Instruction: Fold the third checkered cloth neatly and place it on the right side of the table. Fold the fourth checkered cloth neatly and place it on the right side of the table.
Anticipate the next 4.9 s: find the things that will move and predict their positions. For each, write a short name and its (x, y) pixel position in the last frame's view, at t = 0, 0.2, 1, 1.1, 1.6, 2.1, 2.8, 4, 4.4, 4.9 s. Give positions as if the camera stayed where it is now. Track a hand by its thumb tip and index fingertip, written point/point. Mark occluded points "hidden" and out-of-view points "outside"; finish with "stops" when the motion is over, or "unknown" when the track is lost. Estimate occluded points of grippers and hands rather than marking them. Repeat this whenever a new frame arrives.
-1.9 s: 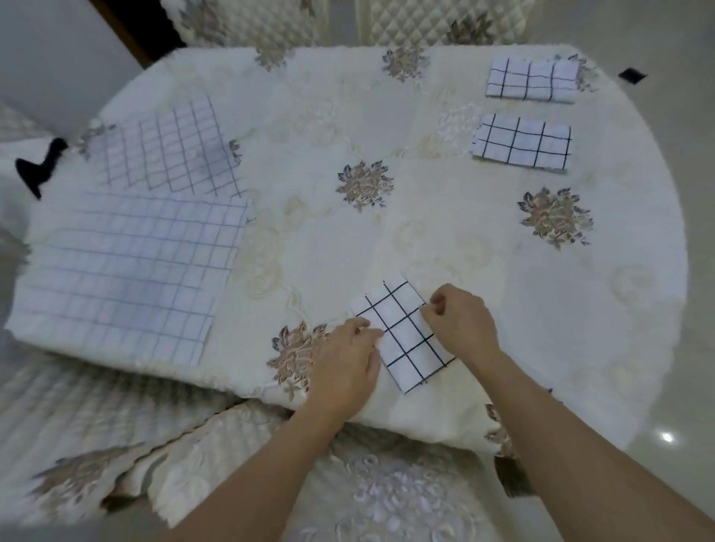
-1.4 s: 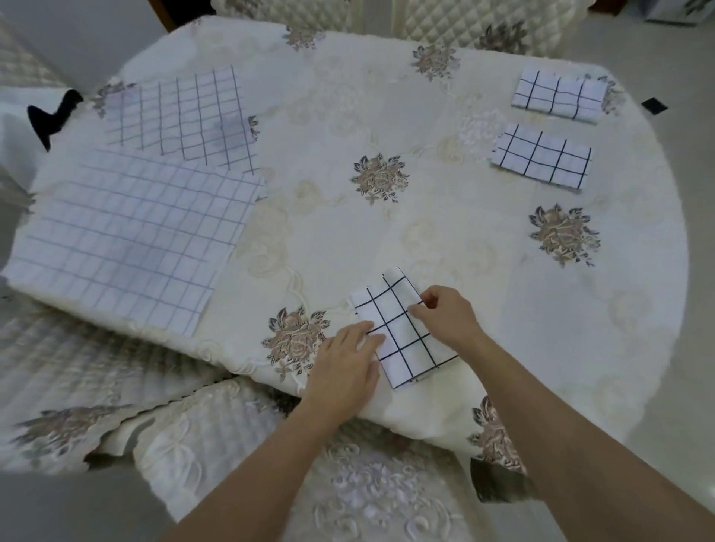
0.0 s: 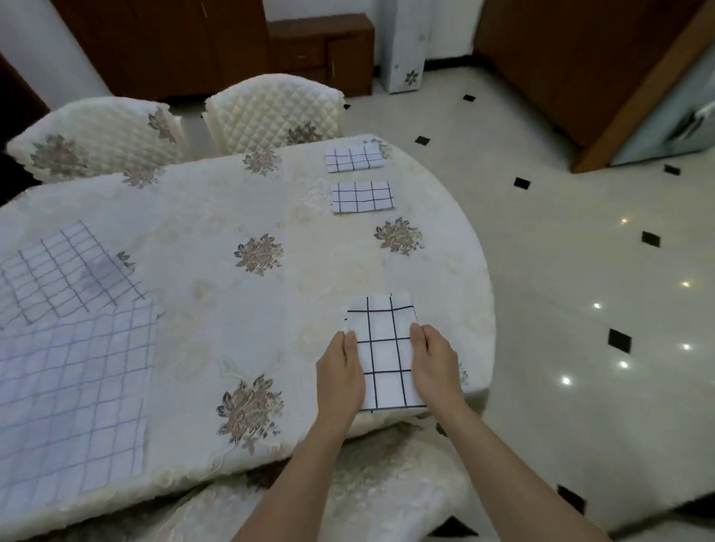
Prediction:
white checkered cloth: (385, 351) (445, 352) (652, 298) (664, 286) (609, 221) (504, 158) (409, 182) (389, 224) (410, 196) (410, 196)
left hand: (350, 333)/(355, 361) (410, 327)/(413, 355) (623, 274)/(627, 296) (633, 266)/(638, 287) (580, 210)/(586, 228) (478, 160)/(490, 171) (396, 213)/(411, 213) (388, 258)/(384, 262) (379, 225)/(364, 239) (374, 157)/(350, 174)
right hand: (416, 325)/(418, 355) (480, 332)/(479, 360) (685, 290)/(674, 307) (697, 278)/(688, 296) (629, 212)/(623, 227) (510, 146)/(517, 155) (387, 182)/(403, 181) (373, 222)/(374, 224) (367, 201)/(351, 206) (361, 153)/(331, 153)

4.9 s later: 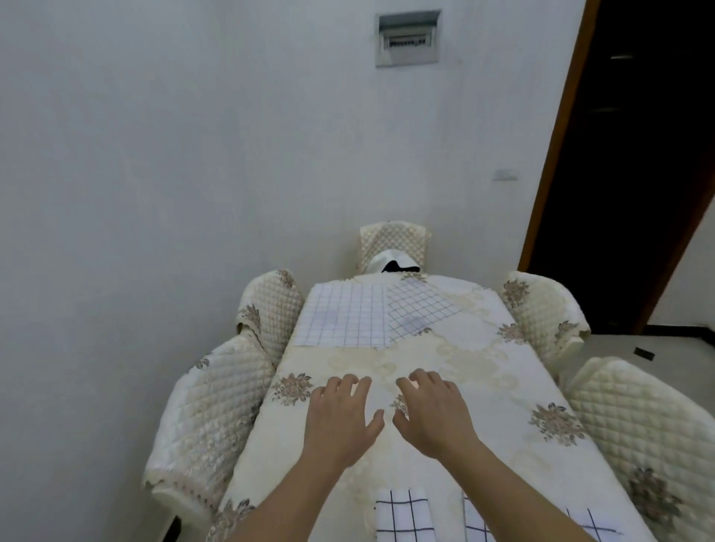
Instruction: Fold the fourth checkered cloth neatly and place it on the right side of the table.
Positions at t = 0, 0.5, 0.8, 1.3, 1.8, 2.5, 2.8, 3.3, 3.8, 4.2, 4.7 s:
left hand: (382, 414)/(366, 392) (299, 461)/(282, 436) outside/(117, 527) outside outside (133, 334)/(136, 322) (175, 310)/(179, 300) (225, 278)/(229, 270) (260, 254)/(265, 247) (302, 252)/(311, 247) (324, 277)/(337, 280)
right hand: (396, 409)/(400, 385) (321, 447)/(325, 416) (182, 523)/(193, 490) outside/(48, 520) (6, 469)/(31, 446) (160, 336)/(173, 331) (202, 310)/(213, 311) (247, 281)/(254, 283) (282, 279)/(287, 274) (312, 277)/(319, 273) (320, 301)/(335, 300)

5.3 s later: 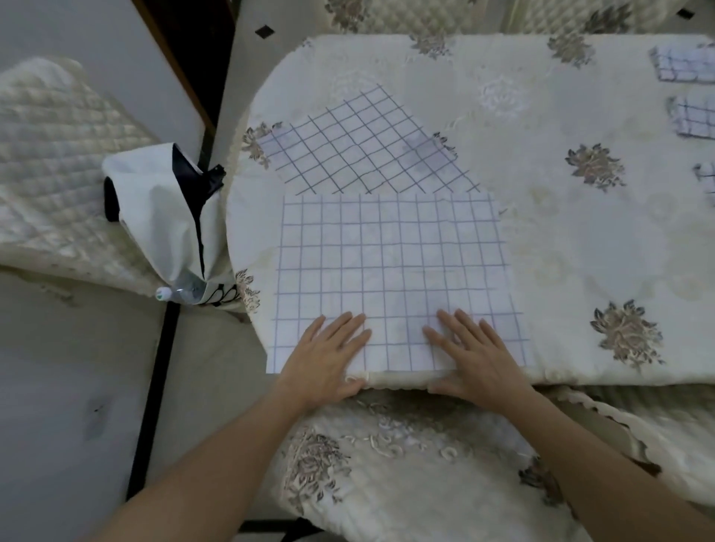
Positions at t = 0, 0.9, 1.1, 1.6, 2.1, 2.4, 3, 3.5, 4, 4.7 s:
white checkered cloth: (393, 279) (398, 284) (399, 287) (401, 315) (396, 324) (393, 305) stops
left hand: (365, 379)/(365, 331) (312, 378)/(327, 347) (313, 372)/(326, 351) (294, 388)/(315, 372) (292, 313)/(303, 305) (296, 268)/(300, 265) (361, 311)/(361, 282) (368, 339)/(373, 299) (366, 339)/(372, 303) (342, 316)/(332, 280)
right hand: (430, 383)/(429, 325) (490, 362)/(472, 339) (495, 374)/(473, 348) (513, 415)/(483, 395) (496, 331)/(476, 317) (476, 269)/(463, 258) (481, 275)/(480, 251) (489, 335)/(480, 297) (497, 345)/(493, 309) (481, 308)/(499, 277)

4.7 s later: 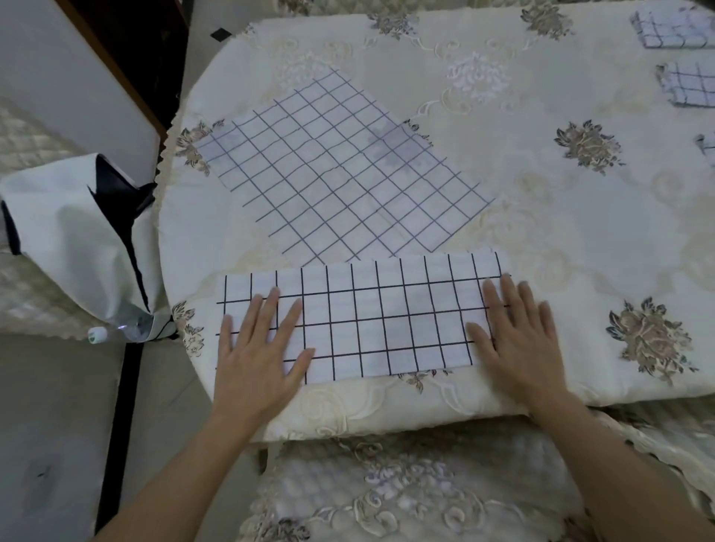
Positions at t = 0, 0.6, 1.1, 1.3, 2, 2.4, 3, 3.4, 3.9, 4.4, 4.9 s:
white checkered cloth: (366, 320) (366, 320) (366, 320) (366, 320) (366, 320) (383, 339) (471, 323) (443, 336) (411, 336) stops
left hand: (306, 350)/(292, 305) (297, 324)/(276, 282) (316, 306)/(295, 262) (412, 305)/(422, 270) (504, 305)/(532, 296) (510, 303)/(535, 297) (623, 257)/(611, 252) (548, 262)/(549, 260) (375, 325)/(384, 322) (338, 347)/(341, 343) (325, 348)/(330, 346)
right hand: (476, 324)/(494, 284) (444, 293)/(459, 253) (489, 286)/(505, 246) (529, 331)/(546, 294) (509, 313)/(536, 318) (516, 311)/(523, 314) (648, 287)/(637, 294) (581, 308)/(564, 309) (402, 376)/(402, 374) (361, 397)/(361, 398) (350, 397)/(351, 395)

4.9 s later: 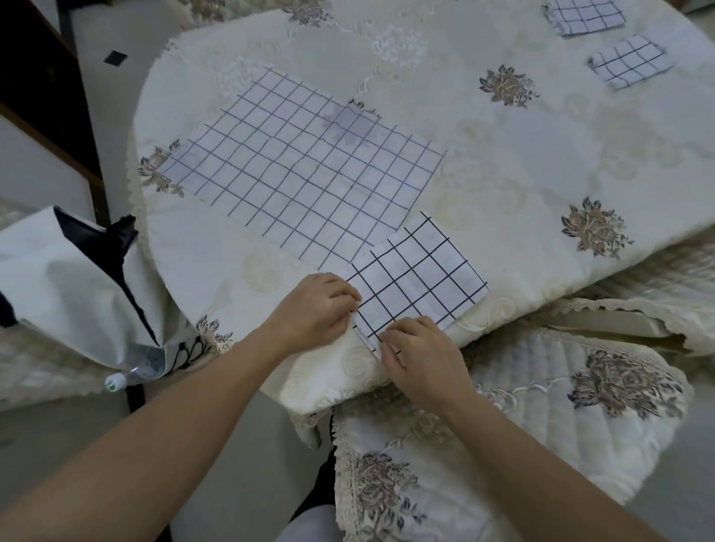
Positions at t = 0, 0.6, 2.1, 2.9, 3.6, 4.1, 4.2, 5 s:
white checkered cloth: (414, 282) (409, 289) (409, 289) (409, 289) (409, 289) (405, 291) (406, 291) (473, 247)
left hand: (348, 314)/(351, 312) (421, 299)/(397, 252) (409, 294)/(383, 257) (407, 298)/(375, 257) (417, 271)/(417, 243) (443, 238)/(457, 234) (443, 240)/(456, 236) (482, 253)/(492, 247)
right hand: (385, 343)/(384, 344) (397, 284)/(396, 248) (428, 287)/(436, 243) (418, 260)/(437, 222) (492, 273)/(502, 260) (466, 270)/(481, 261) (465, 272)/(481, 264) (518, 225)/(525, 225)

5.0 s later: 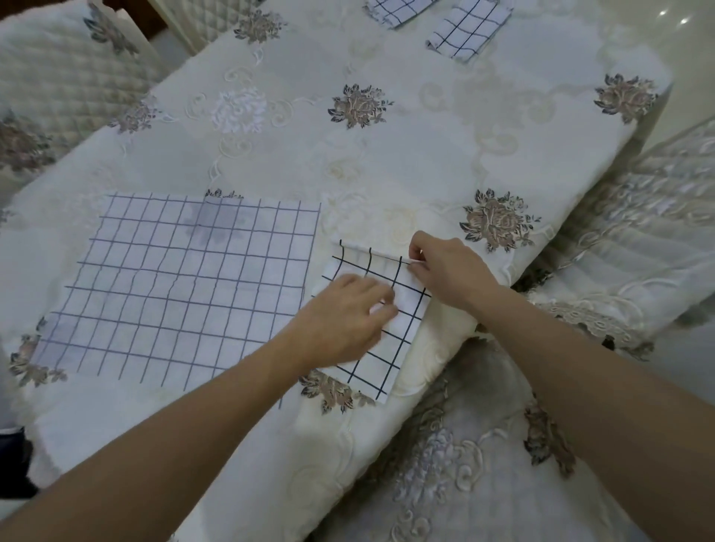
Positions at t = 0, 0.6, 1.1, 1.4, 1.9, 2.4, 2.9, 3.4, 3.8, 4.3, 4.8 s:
white checkered cloth: (366, 318) (360, 314) (329, 328) (327, 341) (330, 355) (333, 359) stops
left hand: (378, 320)/(388, 307) (393, 359)/(406, 333) (380, 374)/(378, 349) (332, 414)/(324, 367) (334, 419)/(325, 374) (330, 348)/(335, 316) (354, 351)/(353, 298) (341, 334)/(337, 292) (344, 333)/(333, 287) (342, 352)/(299, 337) (329, 382)/(296, 382)
right hand: (409, 265)/(416, 262) (403, 264)/(405, 282) (366, 343)/(360, 330) (358, 361)/(352, 348) (350, 384)/(350, 371) (349, 386)/(349, 378) (314, 335)/(329, 297) (347, 351)/(384, 314) (366, 382)/(401, 327) (333, 358)/(313, 326) (360, 319)/(345, 288)

